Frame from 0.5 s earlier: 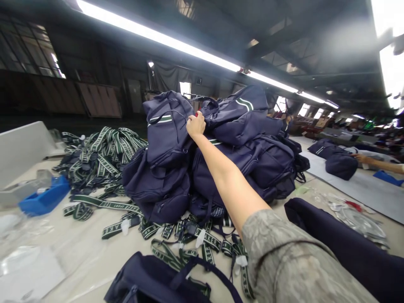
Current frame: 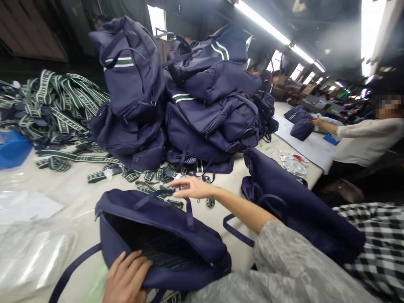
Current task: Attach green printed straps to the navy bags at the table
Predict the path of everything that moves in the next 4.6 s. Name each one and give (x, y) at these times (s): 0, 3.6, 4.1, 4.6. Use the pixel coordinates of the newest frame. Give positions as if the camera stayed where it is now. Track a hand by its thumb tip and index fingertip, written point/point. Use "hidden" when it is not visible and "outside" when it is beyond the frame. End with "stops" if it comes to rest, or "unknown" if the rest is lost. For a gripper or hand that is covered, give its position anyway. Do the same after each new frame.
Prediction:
open navy bag with handles: (161, 240) hidden outside outside
green printed strap: (158, 181) hidden (172, 234) (169, 247)

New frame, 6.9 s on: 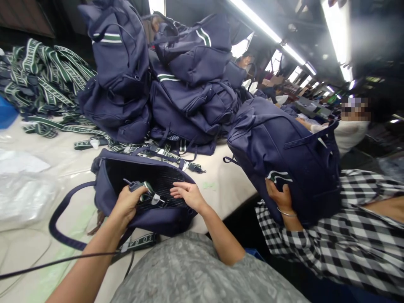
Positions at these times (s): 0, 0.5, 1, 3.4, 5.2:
open navy bag with handles: (144, 192) (144, 192) (151, 185) (135, 215) (131, 221)
green printed strap: (145, 194) (162, 207) hidden hidden hidden
small light green sticker: hidden (214, 184) (214, 186) (212, 189) (147, 186)
left hand: (150, 187)/(144, 185) (159, 194)/(156, 192) (161, 209)/(163, 208) (149, 222)/(160, 219) (113, 191)/(115, 187)
right hand: (176, 189)/(173, 184) (213, 187)/(216, 183) (216, 188)/(217, 186) (209, 158)/(207, 158) (151, 187)/(151, 189)

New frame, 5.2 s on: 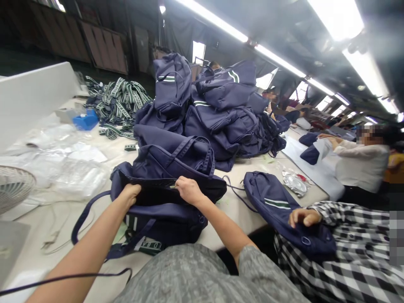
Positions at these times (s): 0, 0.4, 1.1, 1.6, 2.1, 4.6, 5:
small light green sticker: (172, 187) (168, 181) (170, 181) (173, 181) (171, 181) (170, 185) (162, 190)
left hand: (146, 187)/(147, 184) (147, 188)/(145, 187) (152, 194)/(155, 192) (170, 197)/(172, 195) (163, 190)/(160, 189) (159, 199)/(161, 202) (152, 196)/(154, 199)
right hand: (175, 188)/(175, 190) (168, 184)/(169, 187) (171, 183)/(171, 185) (175, 182)/(175, 184) (174, 183)/(173, 186) (174, 186)/(171, 189) (166, 191)/(164, 194)

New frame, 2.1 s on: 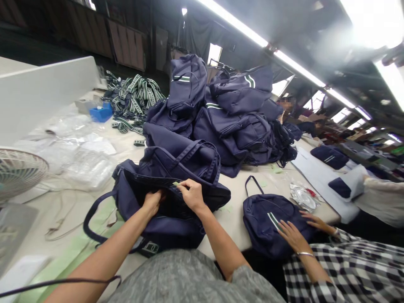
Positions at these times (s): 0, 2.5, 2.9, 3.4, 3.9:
small light green sticker: (176, 183) (175, 187) (166, 191) hidden hidden
left hand: (167, 190)/(164, 189) (162, 199)/(164, 202) (155, 195)/(157, 199) (151, 198)/(151, 203) (150, 197)/(151, 201)
right hand: (179, 185)/(178, 189) (179, 188)/(176, 191) (170, 193)/(168, 195) (164, 193)/(163, 194) (170, 197)/(169, 199)

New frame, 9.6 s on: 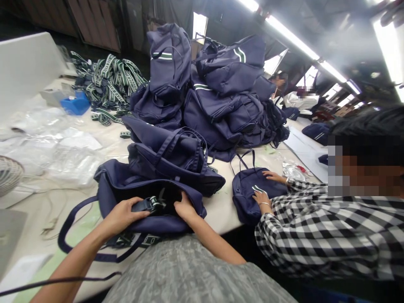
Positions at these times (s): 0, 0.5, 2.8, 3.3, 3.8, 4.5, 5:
green printed strap: (148, 205) (147, 202) hidden hidden (158, 206) stops
left hand: (149, 213)/(147, 208) (145, 203)/(142, 194) unknown
right hand: (175, 203)/(176, 189) (147, 211)/(145, 198) (214, 214)/(213, 216) (209, 215)/(209, 214) (213, 208)/(212, 209) (167, 196)/(164, 197) (165, 195)/(161, 196)

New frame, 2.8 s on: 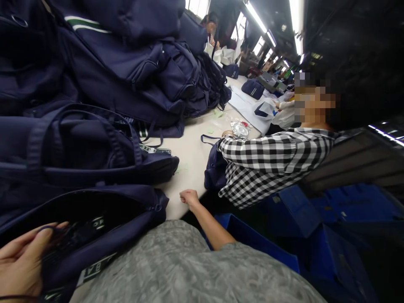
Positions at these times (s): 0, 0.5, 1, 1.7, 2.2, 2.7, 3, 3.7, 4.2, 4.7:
open navy bag with handles: (82, 231) (82, 231) (82, 231) (82, 231) (82, 231) (82, 231) (67, 234) (65, 234) (66, 234) (69, 234)
right hand: (178, 195)/(178, 197) (175, 197)/(175, 196) (174, 191)/(174, 192) (97, 213)/(93, 216) (91, 215)/(87, 217) (91, 219)/(89, 221) (67, 236)/(53, 237) (82, 235)/(69, 219) (65, 233)/(64, 224) (66, 255)/(54, 244)

